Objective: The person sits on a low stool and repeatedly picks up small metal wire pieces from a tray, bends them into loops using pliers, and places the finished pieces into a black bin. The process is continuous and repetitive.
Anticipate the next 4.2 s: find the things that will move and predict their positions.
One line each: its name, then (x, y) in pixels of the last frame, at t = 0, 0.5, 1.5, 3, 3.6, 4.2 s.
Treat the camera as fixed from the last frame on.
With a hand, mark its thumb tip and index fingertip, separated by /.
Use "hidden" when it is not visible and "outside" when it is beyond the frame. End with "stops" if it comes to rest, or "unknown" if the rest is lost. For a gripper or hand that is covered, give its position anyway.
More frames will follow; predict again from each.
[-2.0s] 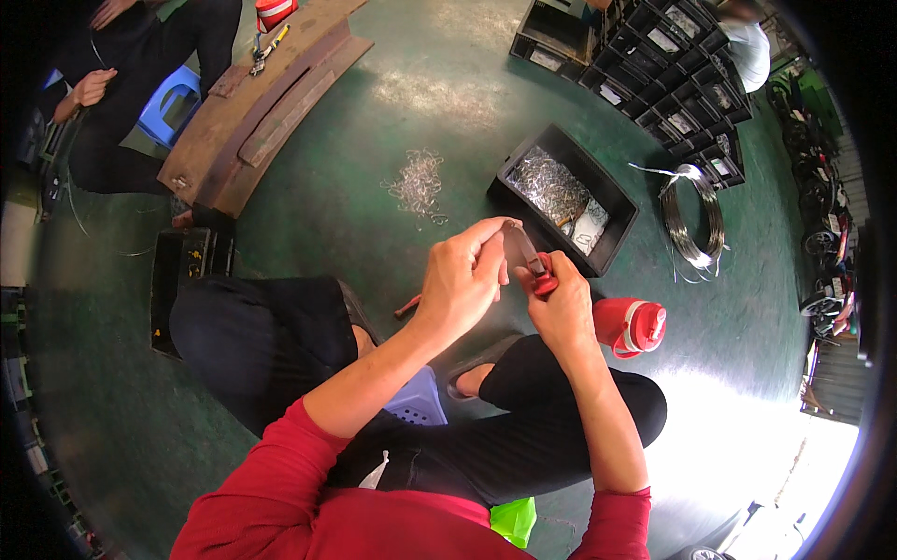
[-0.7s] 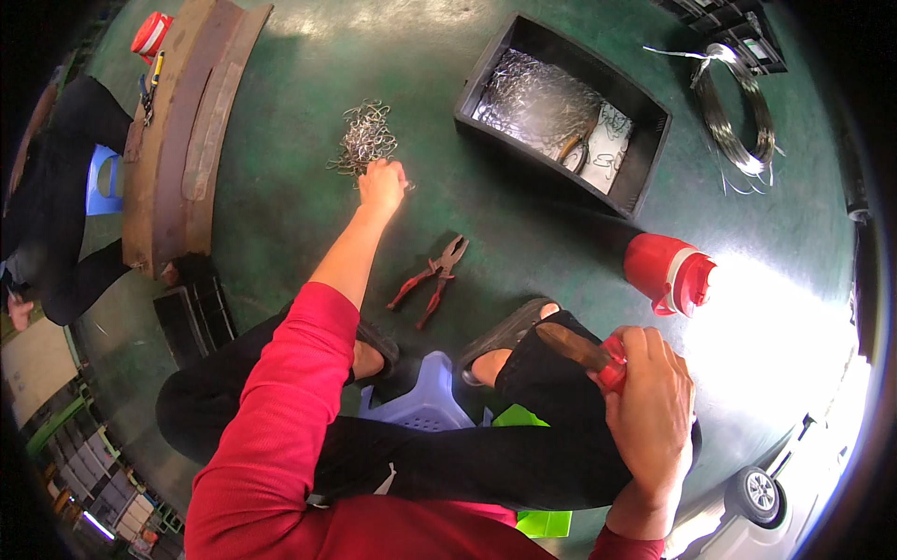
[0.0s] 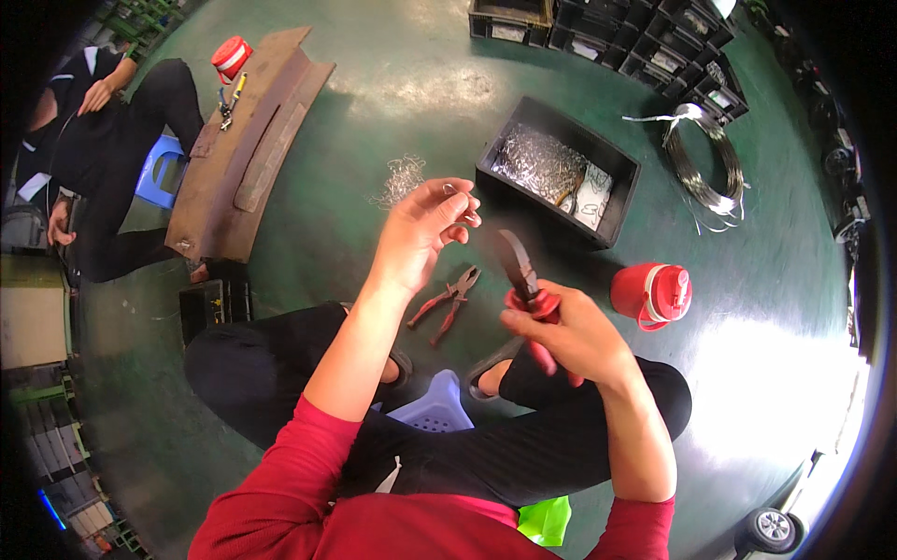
red-handled pliers: (530, 297) (489, 297) (522, 285) (538, 279) (539, 273) (492, 249)
small bent wire piece: (454, 193) (431, 212) (467, 233) (489, 241) (491, 242) (434, 206)
left hand: (459, 197)/(467, 185) (433, 211)/(438, 196) (453, 248)/(489, 231) (455, 261)/(485, 244) (460, 268)/(479, 247) (416, 207)/(431, 194)
right hand: (511, 318)/(519, 315) (460, 317)/(463, 322) (492, 313)/(508, 301) (514, 296)/(529, 288) (535, 283)/(533, 260) (502, 281)/(508, 253)

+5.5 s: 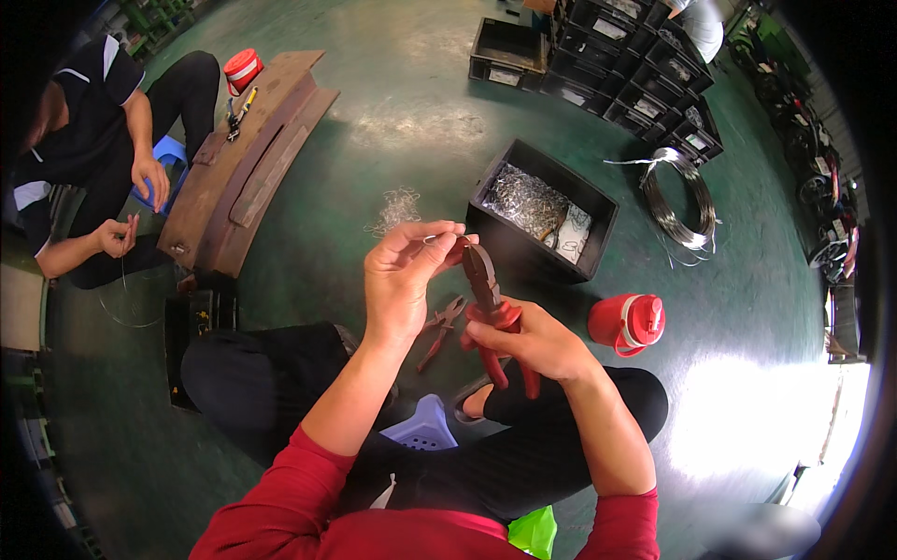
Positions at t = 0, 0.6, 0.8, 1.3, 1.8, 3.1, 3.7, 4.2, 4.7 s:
red-handled pliers: (492, 311) (513, 305) (520, 304) (531, 306) (529, 304) (588, 326) (576, 329) (572, 328) (546, 301)
small bent wire piece: (451, 239) (465, 240) (468, 256) (487, 262) (492, 261) hidden hidden hidden hidden
small bent wire piece: hidden hidden hidden hidden hidden hidden hidden (399, 272) (418, 267)
left hand: (445, 239)/(447, 226) (435, 234)/(445, 213) (433, 236)/(452, 223) (467, 270)/(488, 263) (472, 270)/(489, 261) (429, 219)/(424, 216) (420, 255)/(418, 250) (394, 275)/(392, 274) (405, 243)/(402, 239)
right hand: (470, 328)/(467, 326) (485, 319)/(491, 321) (494, 320)/(515, 320) (502, 316)/(521, 316) (503, 307)/(522, 306) (587, 336)/(604, 325) (571, 338)/(588, 323) (572, 338)/(588, 326) (540, 318)/(554, 305)

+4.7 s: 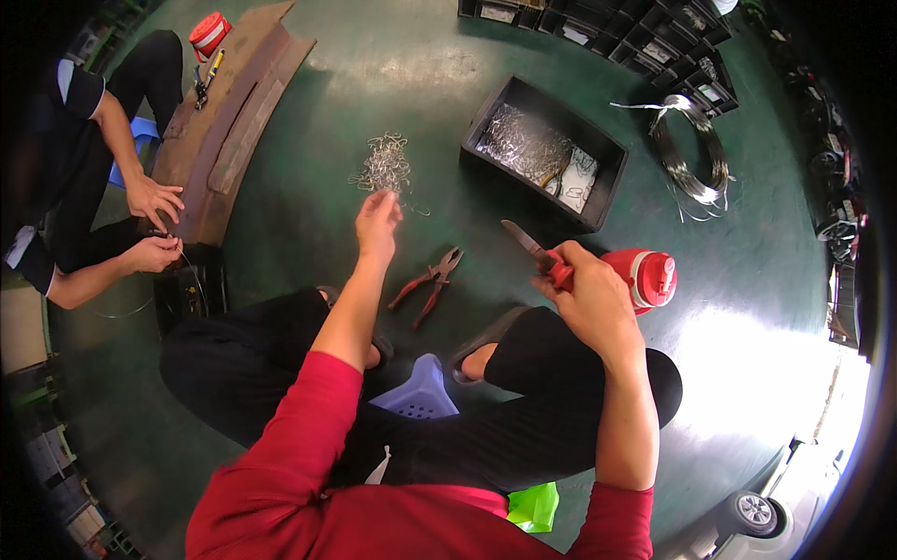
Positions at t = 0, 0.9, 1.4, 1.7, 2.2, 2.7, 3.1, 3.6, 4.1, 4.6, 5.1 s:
red-handled pliers: (549, 262) (535, 258) (535, 271) (539, 271) (545, 271) (544, 268) (538, 261) (507, 281) (481, 299) (520, 267) (525, 275)
small bent wire piece: (407, 219) (482, 204) (487, 223) (487, 223) (502, 230) (502, 232) (498, 229) (433, 197) (458, 208) (471, 210) (482, 221)
left hand: (391, 194)/(388, 190) (457, 210)/(463, 214) (472, 232)/(494, 221) (470, 230)/(493, 222) (473, 243)/(503, 227) (473, 251)/(495, 229) (476, 249)/(493, 222) (427, 190)/(445, 183) (440, 205)/(459, 191) (436, 203)/(460, 203) (454, 237)/(479, 221)
right hand: (542, 282)/(558, 266) (510, 277)/(530, 270) (511, 295)/(527, 285) unknown

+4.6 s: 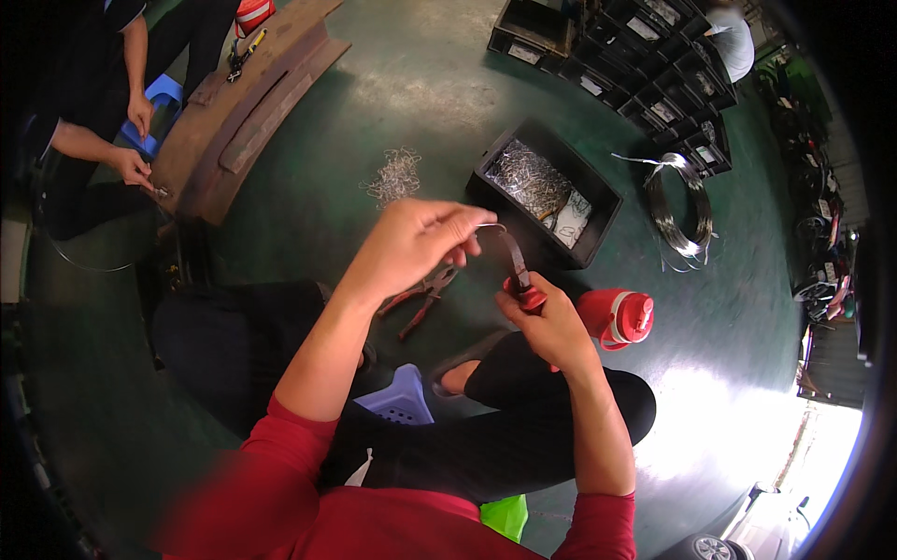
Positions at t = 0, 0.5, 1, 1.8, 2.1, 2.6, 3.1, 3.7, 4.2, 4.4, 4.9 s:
red-handled pliers: (523, 284) (528, 291) (532, 294) (532, 292) (535, 282) (607, 279) (621, 304) (603, 299) (569, 292) (530, 302) (516, 304)
small bent wire piece: (492, 225) (501, 236) (503, 246) (506, 245) (505, 233) (523, 178) hidden hidden hidden hidden hidden
small bent wire piece: hidden hidden hidden (422, 226) (422, 226) (422, 226) (422, 226) (428, 229) (505, 200) (519, 207) (524, 228)
left hand: (469, 212)/(486, 217) (479, 244)/(501, 234) (482, 252)/(508, 247) (486, 254)/(506, 246) (490, 245)/(511, 227) (530, 188)/(529, 177) (407, 212)/(405, 210) (425, 232)/(423, 228) (483, 186)/(487, 177) (483, 192)/(492, 184) (484, 219)/(499, 216)
right hand: (496, 296)/(511, 297) (498, 309)/(508, 303) (500, 304)/(518, 302) (500, 291)/(522, 291) (504, 294)/(521, 287) (585, 288)/(602, 284) (605, 305)/(622, 295) (588, 303)/(604, 292) (547, 306)/(559, 300) (506, 317)/(504, 311) (499, 318)/(474, 321)

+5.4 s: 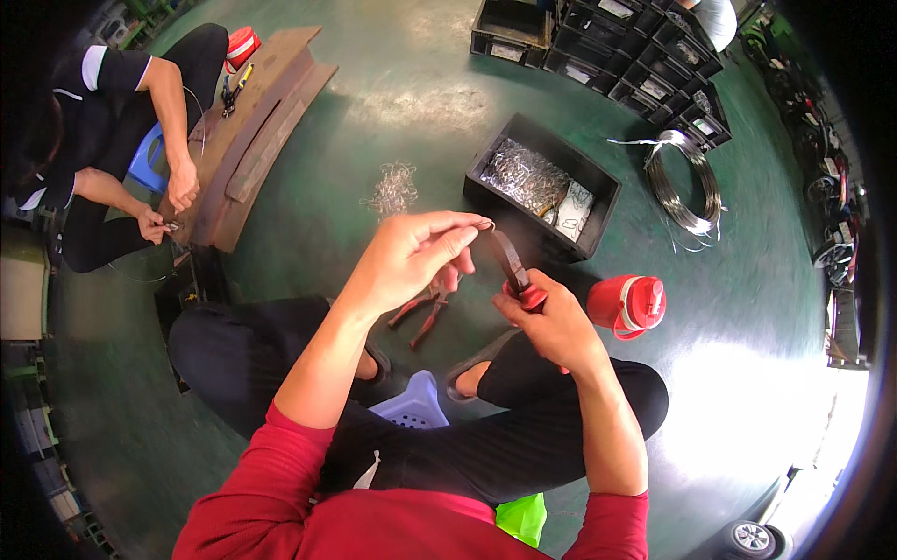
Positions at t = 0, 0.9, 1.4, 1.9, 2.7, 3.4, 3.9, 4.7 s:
red-handled pliers: (521, 284) (523, 287) (533, 287) (533, 277) (534, 293) (525, 297) stops
small bent wire piece: (486, 227) (482, 234) (483, 229) (474, 235) (486, 250) (484, 251) stops
left hand: (463, 227)/(484, 223) (464, 238)/(483, 231) (464, 233)/(468, 257) (464, 227)/(446, 280) (471, 258)/(490, 249) (471, 254)/(492, 252) (471, 255)/(493, 253) (471, 260)/(492, 260)
right hand: (497, 300)/(513, 298) (498, 309)/(513, 301) (507, 302)/(525, 296) (536, 296)/(548, 273) (515, 310)/(527, 299) (505, 316)/(515, 305) (503, 318)/(513, 309) (504, 322)/(516, 315)

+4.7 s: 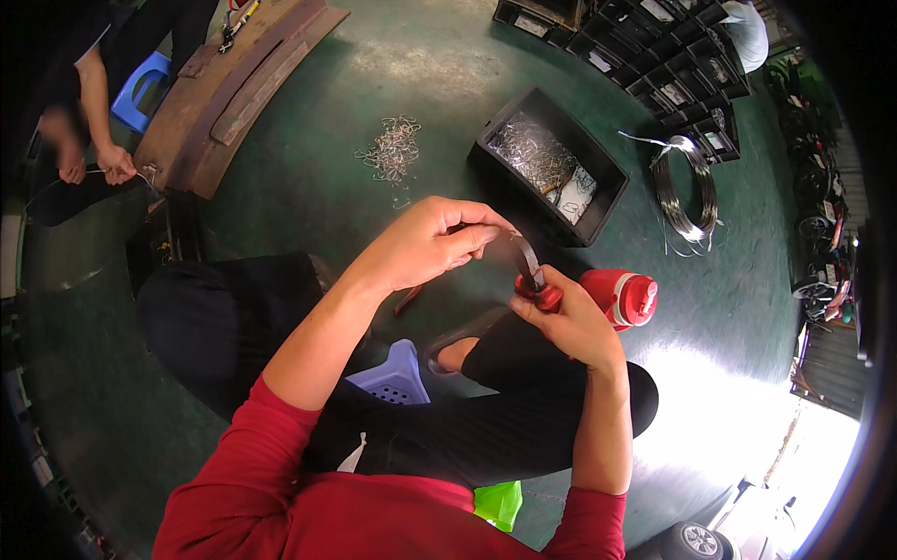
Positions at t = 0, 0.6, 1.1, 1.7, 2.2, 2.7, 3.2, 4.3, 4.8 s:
red-handled pliers: (535, 283) (546, 271) (546, 263) (517, 282) (514, 282) (528, 262) (531, 261) (516, 273) (522, 275)
small bent wire piece: (509, 232) (513, 224) (513, 221) (485, 170) (504, 193) (504, 206) stops
left hand: (493, 233)/(513, 236) (488, 236)/(503, 235) (499, 235)/(508, 229) (481, 181)/(496, 176) (495, 195)/(518, 183) (491, 202)/(502, 208) (494, 205)/(506, 204) (487, 188)/(524, 185) (487, 192)/(522, 191)
right hand: (512, 301)/(524, 295) (522, 273)/(542, 274) (529, 265)/(547, 253) (496, 289)/(487, 290) (491, 289)/(482, 303) (505, 274)/(522, 264) (510, 270)/(530, 267) (486, 281)/(496, 289) (495, 290)/(503, 289)

